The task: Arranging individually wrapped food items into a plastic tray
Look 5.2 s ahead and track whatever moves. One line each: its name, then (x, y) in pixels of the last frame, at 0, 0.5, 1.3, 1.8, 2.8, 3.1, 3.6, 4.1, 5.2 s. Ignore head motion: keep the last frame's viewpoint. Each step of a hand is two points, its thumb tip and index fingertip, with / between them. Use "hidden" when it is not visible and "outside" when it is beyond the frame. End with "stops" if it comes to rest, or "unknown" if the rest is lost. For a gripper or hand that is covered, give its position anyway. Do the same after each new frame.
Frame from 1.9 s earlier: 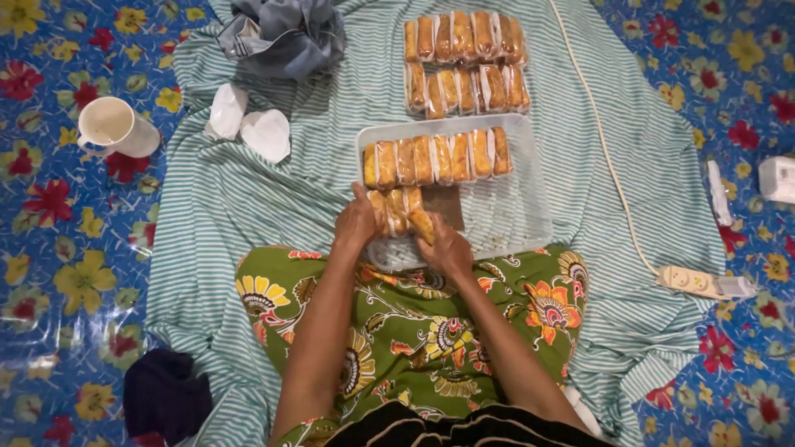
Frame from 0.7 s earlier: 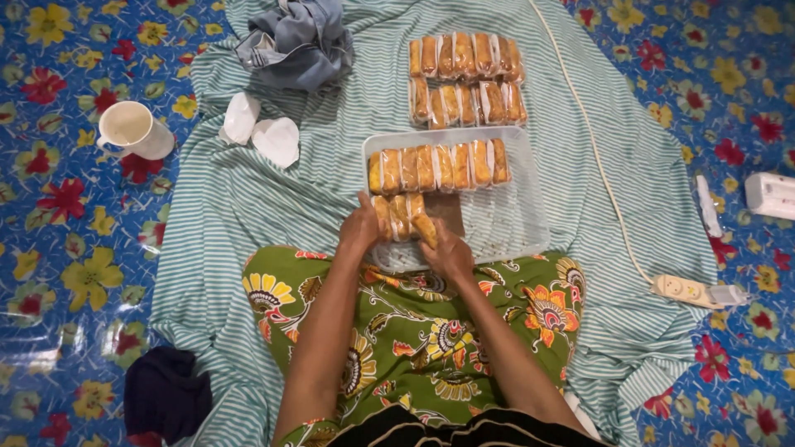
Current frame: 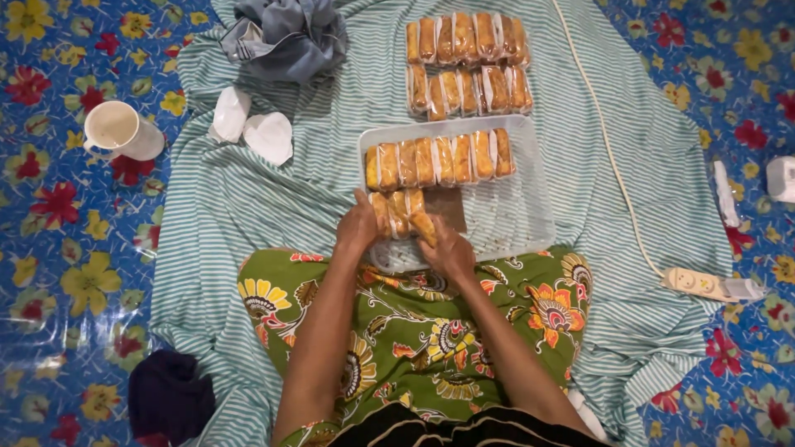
left hand: (386, 224)/(358, 196) (385, 222)/(359, 196) (382, 196)/(362, 171) (428, 221)/(424, 205) (567, 345)/(561, 342) (643, 441)/(624, 423) outside outside outside

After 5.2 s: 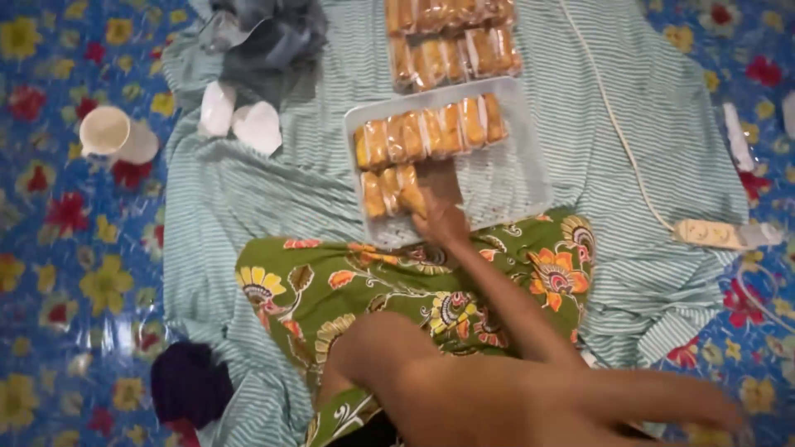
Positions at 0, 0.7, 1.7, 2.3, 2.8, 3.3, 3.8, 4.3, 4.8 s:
plastic-wrapped golden cake slice: (412, 195) (415, 192) (416, 186) (430, 178) (442, 184) (434, 183) (427, 174) stops
left hand: (544, 388)/(593, 372) (519, 341)/(564, 352) (483, 252)/(472, 237) (411, 186)/(411, 173) (407, 181)/(407, 171) (403, 180)/(405, 171) (401, 176)/(402, 169) (402, 182)/(402, 174) (409, 190)/(407, 172)
right hand: (413, 218)/(420, 193) (417, 217)/(424, 194) (415, 216)/(423, 189) (428, 189)/(431, 174) (447, 190)/(445, 187) (439, 188)/(444, 179) (428, 212)/(437, 167) (435, 211)/(439, 167) (429, 200)/(436, 182)

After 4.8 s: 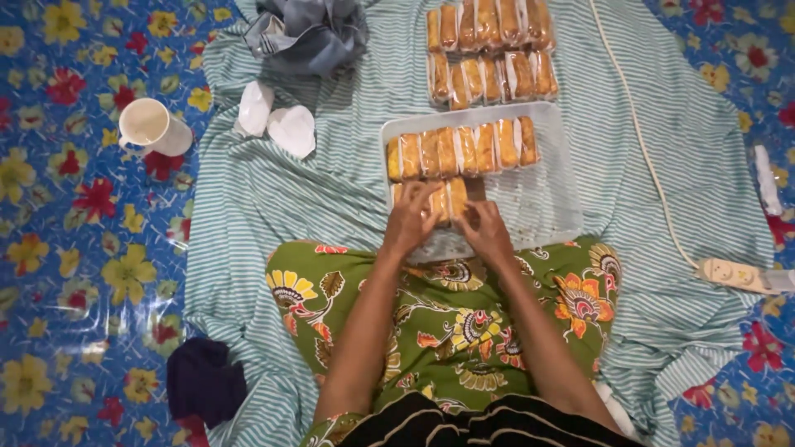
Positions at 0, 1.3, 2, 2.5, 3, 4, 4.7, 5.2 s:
left hand: (439, 213)/(438, 196) (436, 238)/(463, 188) (400, 217)/(453, 197) (449, 234)/(469, 198) (450, 210)/(440, 177) (495, 233)/(495, 186) (471, 243)/(528, 208) (506, 242)/(497, 194)
right hand: (456, 222)/(463, 205) (470, 186)/(484, 162) (409, 255)/(399, 211) (490, 209)/(500, 183) (471, 228)/(463, 165) (574, 226)/(492, 197) (501, 221)/(494, 190) (613, 253)/(533, 198)

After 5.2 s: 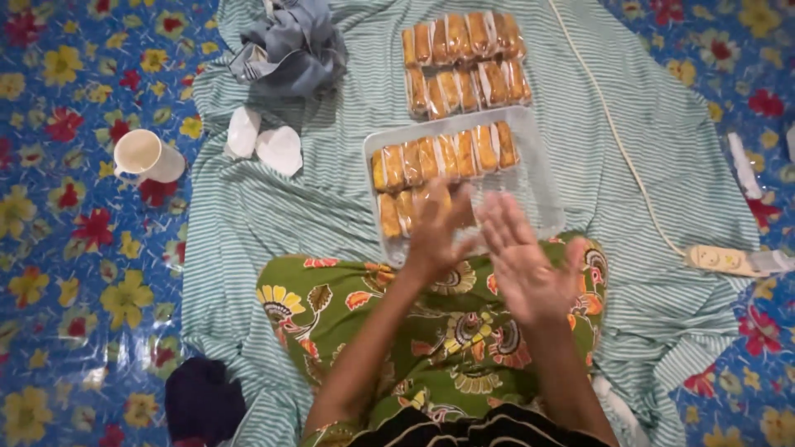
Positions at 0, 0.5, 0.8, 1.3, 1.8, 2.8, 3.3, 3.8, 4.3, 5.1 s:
plastic-wrapped golden cake slice: (416, 91) (416, 91) (416, 91) (416, 91) (416, 91) (416, 91) (416, 91) (415, 85) (415, 90) (455, 180)
left hand: (489, 241)/(476, 196) (442, 220)/(488, 196) (539, 310)/(554, 242) (478, 230)/(469, 198) (463, 254)/(522, 212) (389, 181)/(383, 176) (384, 169)/(384, 165) (378, 160)/(380, 155) (377, 157)/(380, 152) (373, 161)/(374, 156)
right hand: (587, 241)/(509, 196) (468, 263)/(466, 223) (516, 246)/(476, 214) (559, 268)/(524, 185) (495, 259)/(491, 211) (492, 184)/(483, 167) (442, 110)/(445, 97) (406, 102)/(432, 80) (412, 102)/(429, 90) (447, 196)/(454, 183)

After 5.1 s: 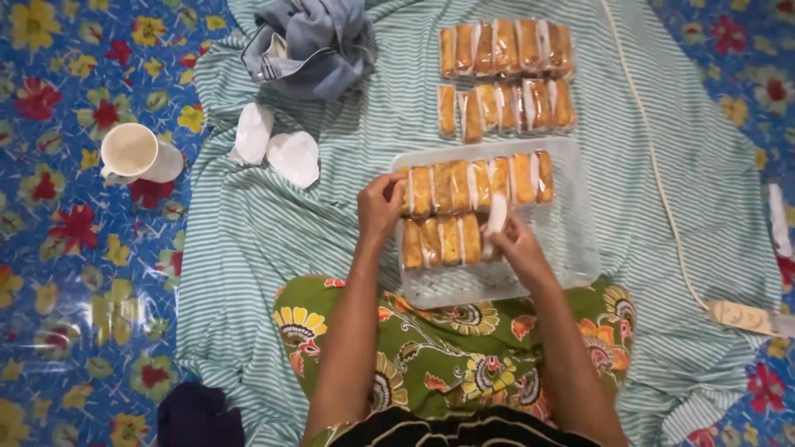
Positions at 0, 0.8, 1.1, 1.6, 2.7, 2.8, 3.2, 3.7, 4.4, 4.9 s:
plastic-wrapped golden cake slice: (496, 223) (491, 244) (494, 246) (493, 244) (486, 250) (486, 251) (485, 252) (485, 248) (485, 239) (478, 244)
left hand: (402, 183)/(403, 177) (437, 232)/(438, 228) (467, 277)/(465, 277) (476, 263)/(472, 261) (485, 263)/(477, 253) (485, 263)/(475, 253) (484, 262)/(475, 253) (477, 253)/(471, 243) (474, 245)/(470, 232) (470, 241)/(465, 230)
right hand: (484, 238)/(490, 221) (473, 259)/(493, 237) (474, 261)/(492, 240) (476, 263)/(495, 239) (475, 269)/(487, 238) (475, 271)/(487, 238) (470, 275)/(482, 240) (481, 260)/(484, 236) (473, 267)/(489, 225) (469, 276)/(485, 227)

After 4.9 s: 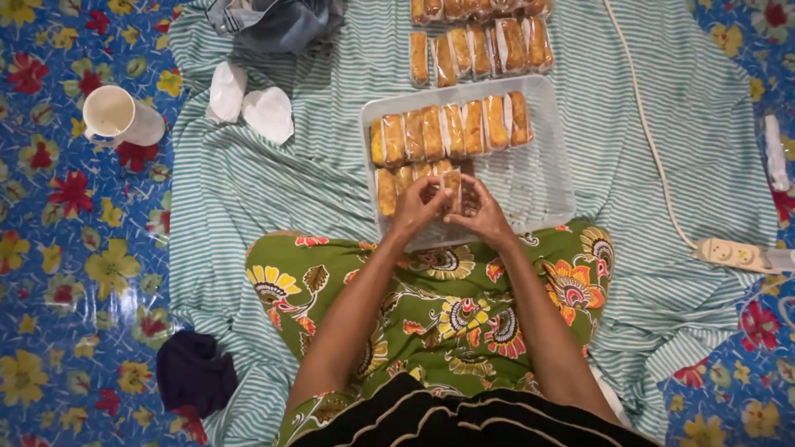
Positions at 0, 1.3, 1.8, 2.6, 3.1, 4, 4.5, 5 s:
plastic-wrapped golden cake slice: (452, 192) (454, 196) (456, 194) (468, 185) (454, 183) (447, 201) stops
left hand: (448, 192)/(443, 182) (439, 195)/(431, 178) (405, 174)/(405, 164) (404, 167)/(404, 158) (442, 192)/(441, 182) (437, 193)/(436, 177) stops
right hand: (445, 226)/(461, 176) (448, 232)/(455, 190) (448, 222)/(461, 183) (467, 205)/(475, 173) (451, 212)/(457, 174) (433, 230)/(444, 184) stops

